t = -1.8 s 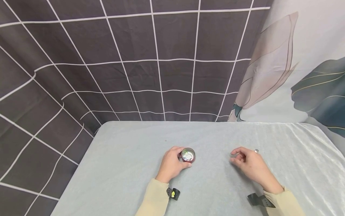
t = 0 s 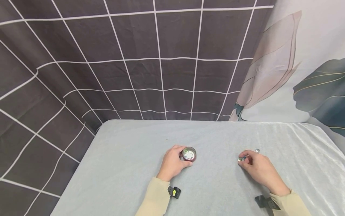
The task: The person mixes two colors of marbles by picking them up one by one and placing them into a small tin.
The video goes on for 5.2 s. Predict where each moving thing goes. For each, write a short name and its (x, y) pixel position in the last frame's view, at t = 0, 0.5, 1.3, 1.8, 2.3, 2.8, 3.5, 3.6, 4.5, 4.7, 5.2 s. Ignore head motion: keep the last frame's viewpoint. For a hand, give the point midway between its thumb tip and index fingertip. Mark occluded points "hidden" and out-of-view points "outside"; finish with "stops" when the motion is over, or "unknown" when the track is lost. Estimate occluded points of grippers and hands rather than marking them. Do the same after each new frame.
clear pale green glass marble: (239, 160) (239, 160) (240, 160) (240, 159) (239, 158) (236, 157) (231, 155) (230, 155) (220, 152) (218, 152) (213, 151)
right hand: (242, 161) (243, 162) (243, 162) (243, 161) (242, 160) (240, 158) (235, 156) (234, 156) (223, 153) (221, 153) (216, 152)

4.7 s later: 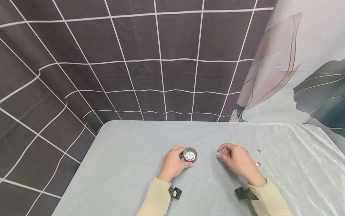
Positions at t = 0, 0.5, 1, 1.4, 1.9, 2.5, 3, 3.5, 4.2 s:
clear pale green glass marble: (218, 152) (214, 152) (209, 152) (206, 152) (201, 152) (198, 153) (196, 154) (196, 154) hidden
right hand: (221, 154) (217, 153) (212, 153) (208, 154) (203, 155) (200, 155) stops

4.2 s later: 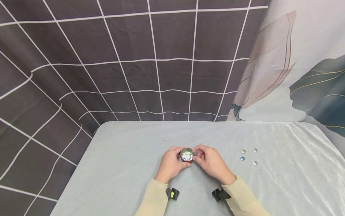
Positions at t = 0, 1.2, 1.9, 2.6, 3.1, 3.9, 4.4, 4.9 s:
right hand: (195, 157) (200, 153) (204, 154) (217, 154) (224, 156) (234, 158) (237, 158) (241, 158)

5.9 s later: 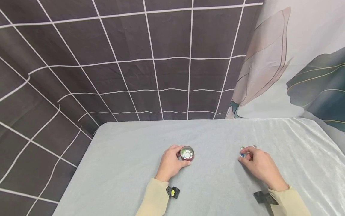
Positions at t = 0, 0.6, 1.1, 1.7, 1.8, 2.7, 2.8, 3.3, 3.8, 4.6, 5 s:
blue glass marble: (242, 155) (242, 155) (242, 156) (242, 155) (242, 155) (242, 153) (242, 153) (237, 151) (231, 151) (223, 149) (218, 148)
right hand: (243, 157) (245, 157) (246, 158) (247, 158) (247, 158) (246, 156) (244, 155) (240, 153) (234, 153) (225, 151) (221, 149)

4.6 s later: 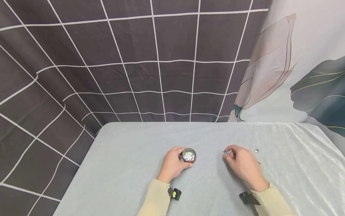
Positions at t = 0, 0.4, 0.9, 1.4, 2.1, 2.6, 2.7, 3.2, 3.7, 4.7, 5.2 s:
blue glass marble: (225, 152) (221, 151) (217, 150) (212, 151) (206, 151) (202, 150) (201, 150) (198, 150) (196, 150) (193, 151) (193, 150)
right hand: (228, 154) (223, 152) (219, 152) (214, 153) (208, 153) (204, 152) (203, 152) (200, 152) (197, 152) stops

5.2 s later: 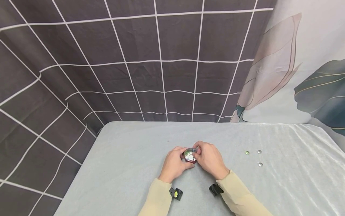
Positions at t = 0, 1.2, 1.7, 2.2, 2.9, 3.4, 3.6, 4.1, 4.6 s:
blue glass marble: (195, 151) (190, 158) stops
right hand: (197, 153) (205, 151) (208, 152) (213, 151) (219, 152) (230, 155) (233, 156) (240, 159) (246, 161)

